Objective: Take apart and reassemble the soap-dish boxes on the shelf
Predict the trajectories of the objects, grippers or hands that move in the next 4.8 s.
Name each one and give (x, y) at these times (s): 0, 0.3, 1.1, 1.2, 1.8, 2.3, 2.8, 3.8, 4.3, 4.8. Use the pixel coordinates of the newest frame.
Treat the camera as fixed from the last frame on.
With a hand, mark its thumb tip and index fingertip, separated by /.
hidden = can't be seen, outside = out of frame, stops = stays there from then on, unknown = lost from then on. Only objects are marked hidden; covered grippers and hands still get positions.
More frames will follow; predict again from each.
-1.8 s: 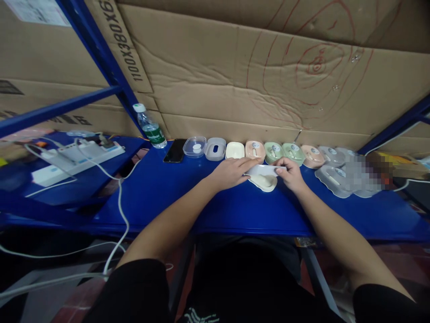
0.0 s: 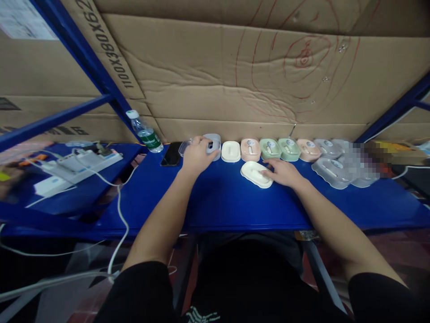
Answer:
cream soap-dish tray: (256, 174) (256, 174) (241, 150) (236, 146) (231, 148) stops
clear soap-dish lid: (251, 147) (251, 147) (251, 147) (251, 147) (251, 147) (251, 147) (252, 161) (262, 156) (184, 132) (189, 145)
pink soap-dish shell: (251, 151) (251, 151) (251, 151) (251, 151) (251, 151) (251, 151) (252, 165) (255, 172) stops
left hand: (218, 152)/(212, 143) (254, 188)/(253, 176) (244, 168)/(242, 164) (239, 163)/(238, 159) (228, 159)/(230, 156) (230, 160)/(231, 154) (240, 169)/(241, 159) (248, 172)/(251, 163) (193, 140)/(187, 139) (197, 152)/(190, 154)
right hand: (261, 171)/(263, 165) (262, 172)/(267, 176) (258, 164)/(257, 162) (256, 167)/(255, 162) (254, 171)/(253, 166) (252, 167)/(251, 156) (247, 171)/(253, 149) (282, 139)/(271, 148) (260, 157)/(259, 151) (258, 161)/(255, 156)

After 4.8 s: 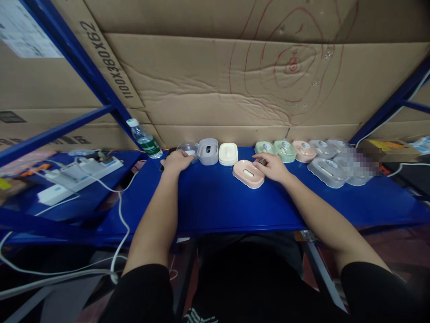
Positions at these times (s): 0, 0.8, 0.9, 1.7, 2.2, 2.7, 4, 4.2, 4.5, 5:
pink soap-dish shell: (249, 173) (245, 165) (244, 165) (244, 170) (255, 163) (208, 137) (207, 145) stops
cream soap-dish tray: hidden hidden hidden (243, 182) (244, 179) (244, 179) (233, 149) (227, 145) stops
left hand: (195, 157)/(188, 159) (221, 158)/(214, 144) (235, 170)/(229, 149) (242, 182)/(239, 154) (239, 174)/(243, 164) (213, 151)/(202, 146) (208, 157)/(205, 153) stops
right hand: (253, 164)/(251, 158) (248, 176)/(242, 165) (248, 173)/(243, 163) (249, 174)/(245, 166) (267, 143)/(253, 156) (252, 161)/(255, 164) (239, 159)/(238, 159) (230, 156)/(232, 155) (230, 160)/(231, 159) (239, 155)/(239, 148)

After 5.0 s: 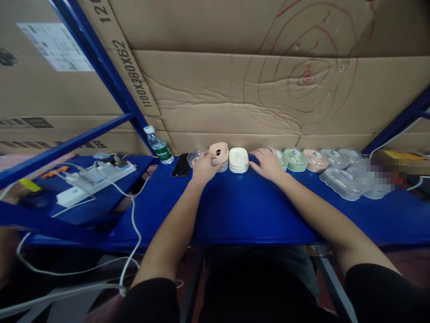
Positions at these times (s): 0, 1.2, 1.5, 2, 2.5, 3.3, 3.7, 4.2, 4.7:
clear soap-dish lid: (279, 156) (275, 173) (277, 180) (194, 142) (199, 157) stops
green soap-dish shell: (281, 160) (281, 180) (281, 181) (281, 181) (281, 181) (280, 172) (286, 180) (278, 179) (286, 183)
cream soap-dish tray: hidden hidden hidden hidden hidden hidden (270, 194) (261, 190) (265, 195)
left hand: (221, 165)/(216, 159) (250, 179)/(259, 170) (257, 192)/(267, 182) (212, 149)/(208, 150) (201, 160)/(200, 158) (205, 150)/(192, 141) (260, 190)/(256, 162) (256, 190)/(254, 160) (256, 189)/(261, 178)
right hand: (249, 163)/(249, 155) (271, 175)/(263, 168) (282, 168)/(263, 177) (284, 150)/(280, 155) (271, 170)/(270, 164) (269, 182)/(265, 164) (261, 193)/(253, 167) (267, 181)/(262, 155) (284, 162)/(265, 172)

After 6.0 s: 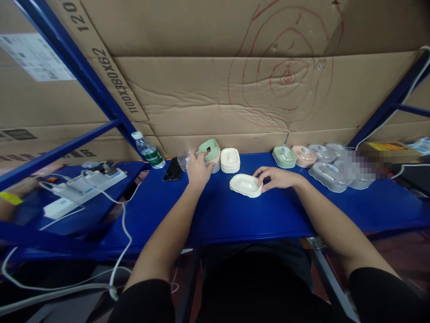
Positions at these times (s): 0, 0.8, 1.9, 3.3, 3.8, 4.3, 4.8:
cream soap-dish tray: (246, 186) (229, 157) stops
right hand: (261, 193)/(259, 188) (232, 163)/(233, 153) (232, 171)/(233, 157) stops

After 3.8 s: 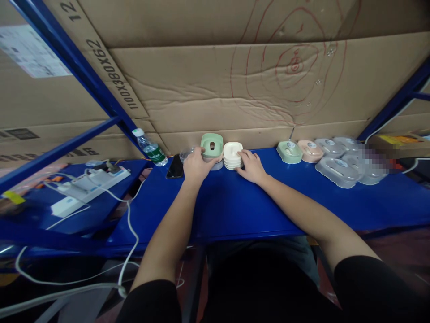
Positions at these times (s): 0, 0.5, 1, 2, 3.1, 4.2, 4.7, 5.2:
clear soap-dish lid: (290, 148) (290, 148) (290, 148) (289, 148) (259, 159) (191, 155) stops
green soap-dish shell: (290, 153) (290, 153) (290, 153) (287, 153) (258, 178) stops
left hand: (218, 158)/(204, 151) (215, 162)/(205, 152) (214, 162)/(206, 153) (219, 156)/(215, 149) (237, 168)/(240, 159) (192, 155)/(187, 151) (198, 156)/(192, 153) (199, 157)/(189, 160)
right hand: (236, 168)/(237, 153) (237, 168)/(238, 153) (238, 169)/(237, 152) (274, 164)/(279, 149) (267, 164)/(260, 159) (265, 156)/(264, 159) (264, 158)/(264, 160) (263, 159)/(264, 161)

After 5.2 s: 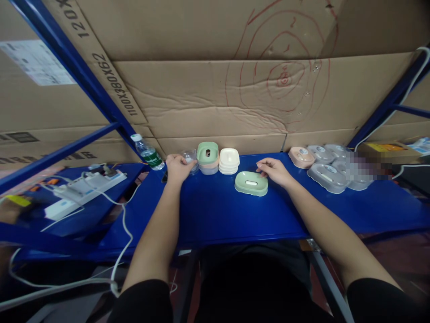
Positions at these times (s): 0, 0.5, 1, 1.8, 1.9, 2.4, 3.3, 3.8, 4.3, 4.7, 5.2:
green soap-dish shell: (251, 183) (251, 183) (249, 182) (248, 178) (248, 178) (246, 180) (258, 173) (229, 143) (207, 149) stops
left hand: (195, 162)/(185, 165) (195, 162)/(181, 155) (196, 165)/(183, 153) (193, 154)/(183, 146) (209, 160)/(201, 149) (243, 193)/(242, 169) (241, 186)/(251, 174) (225, 166)/(219, 163) (210, 160)/(204, 156) (210, 159)/(202, 153) (210, 160)/(199, 151)
right hand: (256, 165)/(257, 166) (253, 182)/(252, 168) (253, 197)/(247, 174) (251, 191)/(246, 169) (251, 190)/(246, 168) (251, 190)/(247, 171) (271, 150)/(261, 165) (268, 151)/(262, 158) (256, 165)/(257, 163) (253, 184)/(249, 169) (258, 193)/(252, 182)

